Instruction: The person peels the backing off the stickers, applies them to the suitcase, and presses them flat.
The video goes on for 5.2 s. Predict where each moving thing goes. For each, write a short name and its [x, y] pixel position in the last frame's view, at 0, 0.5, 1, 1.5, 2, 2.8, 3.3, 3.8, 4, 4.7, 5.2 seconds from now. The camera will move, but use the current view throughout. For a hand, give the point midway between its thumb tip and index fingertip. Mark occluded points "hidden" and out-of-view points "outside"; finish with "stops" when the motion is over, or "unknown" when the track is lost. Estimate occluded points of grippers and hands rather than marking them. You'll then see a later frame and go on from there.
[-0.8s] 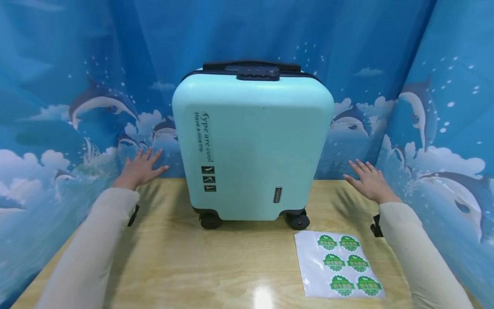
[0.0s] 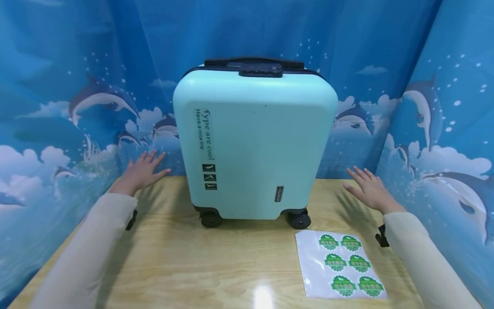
white sheet of green stickers: [340, 264] [340, 264] [340, 264] [340, 264] [340, 264] [340, 264] [332, 263] [301, 270] [286, 271] [253, 271] [250, 272]
round green sticker: [328, 242] [328, 242] [328, 242] [328, 242] [328, 242] [328, 242] [321, 241] [296, 247] [283, 248] [253, 250] [250, 249]
left hand: [167, 161] [165, 167] [168, 186] [186, 210] [251, 230] [320, 244] [315, 255] [283, 260] [268, 261] [234, 260] [231, 257]
right hand: [346, 177] [348, 186] [348, 206] [350, 231] [353, 244] [351, 242] [343, 249] [315, 258] [302, 261] [270, 264] [269, 264]

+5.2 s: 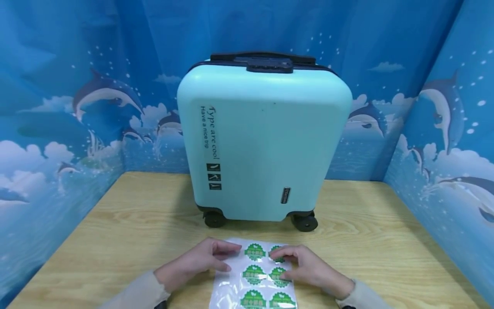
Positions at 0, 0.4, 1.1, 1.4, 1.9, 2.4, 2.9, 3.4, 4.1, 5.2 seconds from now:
left hand: [235, 259] [240, 246] [255, 247] [251, 243] [240, 243] [239, 243] [240, 248] [242, 247] [237, 242] [239, 241]
right hand: [273, 268] [270, 254] [268, 246] [266, 248] [266, 248] [266, 248] [267, 249] stops

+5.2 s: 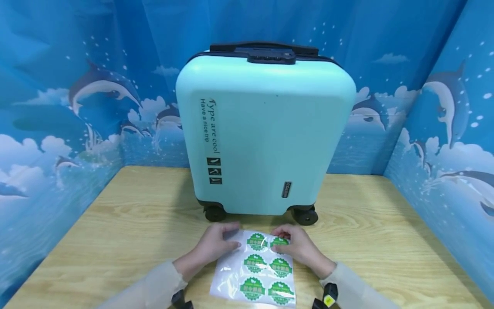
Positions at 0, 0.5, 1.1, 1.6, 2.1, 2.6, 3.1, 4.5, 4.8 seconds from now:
round green sticker: [257, 242] [258, 241] [259, 239] [259, 239] [260, 236] stops
left hand: [239, 236] [241, 237] [241, 236] [243, 233] [243, 229] [246, 226] [249, 230] stops
right hand: [271, 242] [271, 242] [271, 242] [271, 241] [271, 236] [261, 237] stops

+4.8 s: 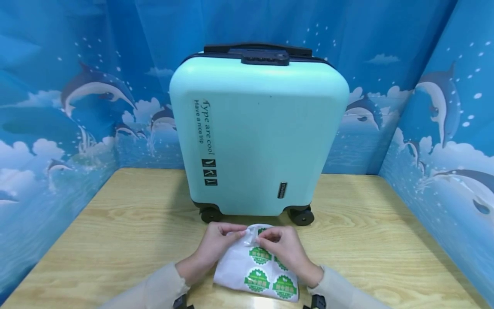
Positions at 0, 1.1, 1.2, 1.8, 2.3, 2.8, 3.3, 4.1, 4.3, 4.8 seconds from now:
round green sticker: [259, 235] [259, 236] [259, 236] [262, 237] [264, 238] [266, 238] [266, 237] [264, 237] [263, 237] [260, 223]
left hand: [245, 230] [240, 232] [239, 232] [237, 231] [236, 231] [234, 231] [233, 231] [234, 234] [234, 232] [241, 224]
right hand: [256, 241] [257, 241] [258, 240] [265, 240] [268, 241] [271, 240] [276, 241] [274, 240] [274, 239] [270, 228]

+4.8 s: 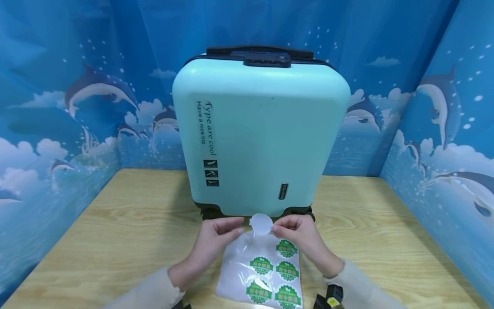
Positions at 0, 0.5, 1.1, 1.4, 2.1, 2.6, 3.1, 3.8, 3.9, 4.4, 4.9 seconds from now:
round green sticker: [261, 224] [258, 211] [260, 193] [261, 193] [258, 182] [255, 172] [256, 161] [259, 146] [259, 146] [261, 135] [264, 127]
left hand: [242, 225] [251, 215] [259, 203] [259, 200] [255, 187] [243, 173] [242, 165] [241, 149] [242, 147] [246, 135] [250, 127]
right hand: [271, 229] [268, 217] [263, 202] [261, 197] [258, 187] [270, 175] [267, 169] [273, 152] [273, 151] [274, 139] [277, 130]

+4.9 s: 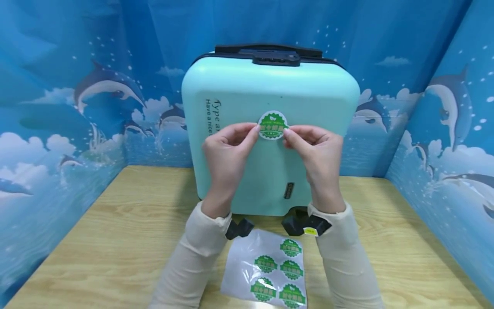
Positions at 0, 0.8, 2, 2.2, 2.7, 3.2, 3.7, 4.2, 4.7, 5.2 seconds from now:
round green sticker: [272, 125] [273, 119] [273, 118] [273, 118] [273, 119] [273, 119] [274, 118] [275, 117] [277, 117] [279, 117]
left hand: [258, 125] [260, 119] [261, 117] [260, 116] [260, 116] [258, 117] [259, 116] [266, 115] [273, 108] [279, 108]
right hand: [285, 129] [286, 123] stops

